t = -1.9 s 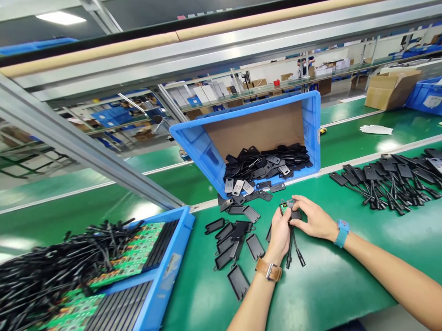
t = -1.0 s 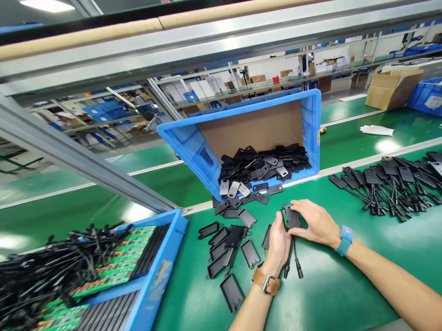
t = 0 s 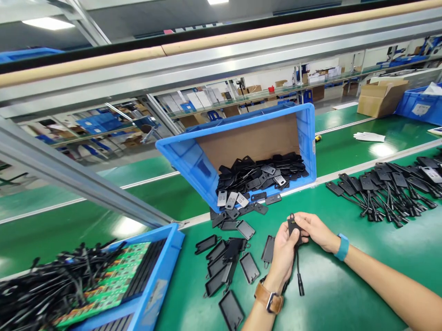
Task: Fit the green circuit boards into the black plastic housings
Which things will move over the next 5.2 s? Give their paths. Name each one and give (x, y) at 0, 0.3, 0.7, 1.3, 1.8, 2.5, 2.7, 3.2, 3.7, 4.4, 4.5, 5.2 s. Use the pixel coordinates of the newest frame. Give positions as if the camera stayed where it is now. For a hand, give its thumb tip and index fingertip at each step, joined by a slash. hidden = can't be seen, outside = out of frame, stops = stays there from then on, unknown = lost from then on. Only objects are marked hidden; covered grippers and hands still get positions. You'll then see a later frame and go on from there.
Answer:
black housing with circuit board and cables: (294, 227) (294, 228) (296, 228) (296, 226) (290, 222) (344, 182) (343, 182) (346, 185) stops
black plastic housing half: (268, 250) (268, 250) (268, 250) (268, 250) (268, 250) (280, 244) (284, 243) (293, 238) (288, 234) (289, 227) (289, 225) (287, 237)
left hand: (300, 229)/(299, 221) (300, 229)/(301, 218) (304, 230)/(304, 221) (300, 227)/(305, 226) (293, 224)/(299, 223) (278, 221)/(285, 220) (271, 224)/(271, 222) (290, 247)/(295, 236) (285, 237)/(286, 225) (271, 223)/(266, 216) (278, 221)/(276, 216) (275, 223)/(286, 223)
right hand: (295, 219)/(289, 226) (295, 220)/(288, 225) (297, 216)/(291, 222) (300, 211)/(293, 217) (289, 228)/(289, 231) (348, 186)/(349, 183) (345, 186)/(348, 177) (311, 207)/(306, 200) (297, 235)/(292, 222) (293, 235)/(297, 230) (293, 233)/(296, 228) (301, 244)/(300, 240)

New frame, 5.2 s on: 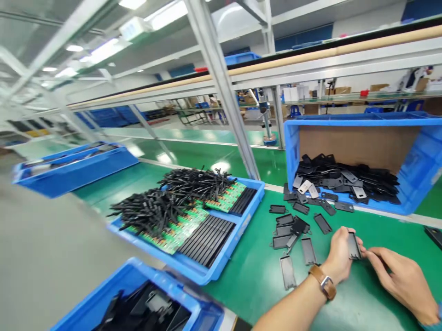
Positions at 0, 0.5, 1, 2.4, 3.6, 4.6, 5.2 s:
black plastic housing half: (353, 245) (342, 236) (333, 229) stops
green circuit board panel with cables: hidden hidden hidden (307, 194) (370, 228) (368, 232) (369, 232)
left hand: (345, 224)/(354, 231) (353, 240)/(351, 230) (237, 204)/(229, 203) (292, 204)/(285, 205) (360, 225)/(351, 224) (366, 232)/(361, 225) (367, 233)/(363, 225)
right hand: (370, 261)/(366, 258) (364, 252)/(365, 240) unknown

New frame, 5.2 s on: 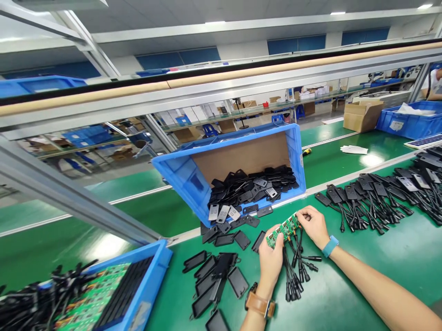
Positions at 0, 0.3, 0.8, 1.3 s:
right hand: (299, 213)/(298, 219) (300, 216)/(300, 221) (309, 200)/(309, 203) (306, 199)/(310, 198)

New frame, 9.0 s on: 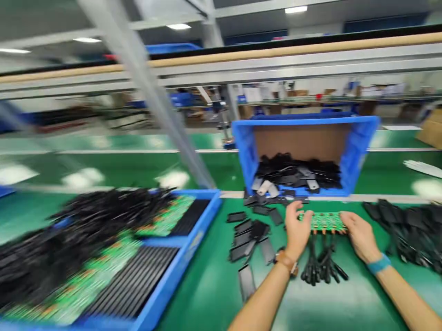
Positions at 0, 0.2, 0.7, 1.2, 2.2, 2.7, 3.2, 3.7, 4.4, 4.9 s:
black plastic housing half: hidden (294, 219) (294, 219) (294, 219) (294, 219) (298, 213) (309, 217) (317, 221) (308, 216) (307, 215)
green circuit board panel with cables: (323, 222) (339, 215) (350, 217) (349, 216) (344, 214) (351, 220) stops
small green circuit board with cables: hidden hidden hidden hidden (351, 213) (370, 209) (334, 221) (328, 226) (319, 219) (318, 217)
left hand: (312, 213)/(307, 205) (315, 210)/(309, 204) (325, 217)/(319, 211) (323, 216)/(318, 210) (324, 218)/(317, 211) (299, 217)/(295, 210) (318, 217)/(314, 218) (326, 223)/(329, 220) (316, 215)/(320, 211) (316, 215)/(316, 210)
right hand: (344, 216)/(342, 217) (348, 212)/(342, 215) (351, 210)/(341, 214) (352, 210)/(342, 216) (355, 209)/(348, 215) (375, 205)/(371, 214) (340, 221)/(339, 223) (335, 225)/(330, 227) (332, 237)/(327, 231) (334, 234)/(328, 231)

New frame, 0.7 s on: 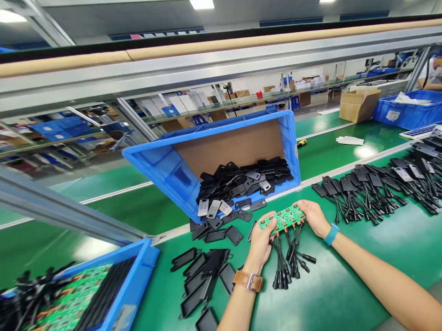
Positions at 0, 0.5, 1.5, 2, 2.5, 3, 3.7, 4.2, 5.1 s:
black plastic housing half: (252, 232) (252, 232) (252, 232) (254, 226) (261, 227) (266, 230) (257, 229) stops
small green circuit board with cables: hidden hidden (300, 204) (313, 194) (285, 220) (280, 228) (271, 225) stops
left hand: (277, 219)/(274, 213) (277, 218)/(274, 213) (278, 220)/(273, 215) (256, 229)/(251, 223) (270, 223)/(269, 224) (276, 227)/(281, 220) (265, 223)/(271, 215) (265, 223)/(267, 216) (263, 222)/(266, 214)
right hand: (298, 202)/(293, 208) (299, 202)/(294, 209) (301, 200)/(299, 207) (315, 189)/(315, 198) (289, 219)/(291, 219) (284, 226)/(283, 227) (285, 238)/(280, 234) (287, 234)/(282, 233) (282, 236)/(282, 232)

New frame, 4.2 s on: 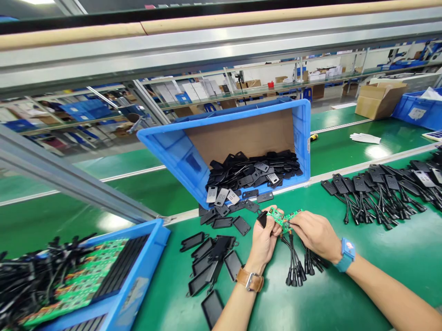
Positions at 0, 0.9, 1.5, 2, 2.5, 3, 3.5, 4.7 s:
black plastic housing half: (263, 219) (262, 219) (268, 219) (276, 225) (283, 226) stops
small green circuit board with cables: (277, 216) (276, 216) (280, 218) (286, 223) (284, 226) stops
left hand: (273, 215)/(275, 208) (271, 214)/(273, 206) (277, 215)/(282, 216) (278, 215)/(288, 221) (279, 215)/(289, 220) (278, 215)/(287, 219) (279, 215)/(288, 219) (289, 221)/(289, 218)
right hand: (294, 228)/(289, 227) (288, 229)/(288, 225) (295, 229)/(289, 229) (296, 229)/(294, 233) (295, 233)/(289, 235) (294, 235)/(286, 236) stops

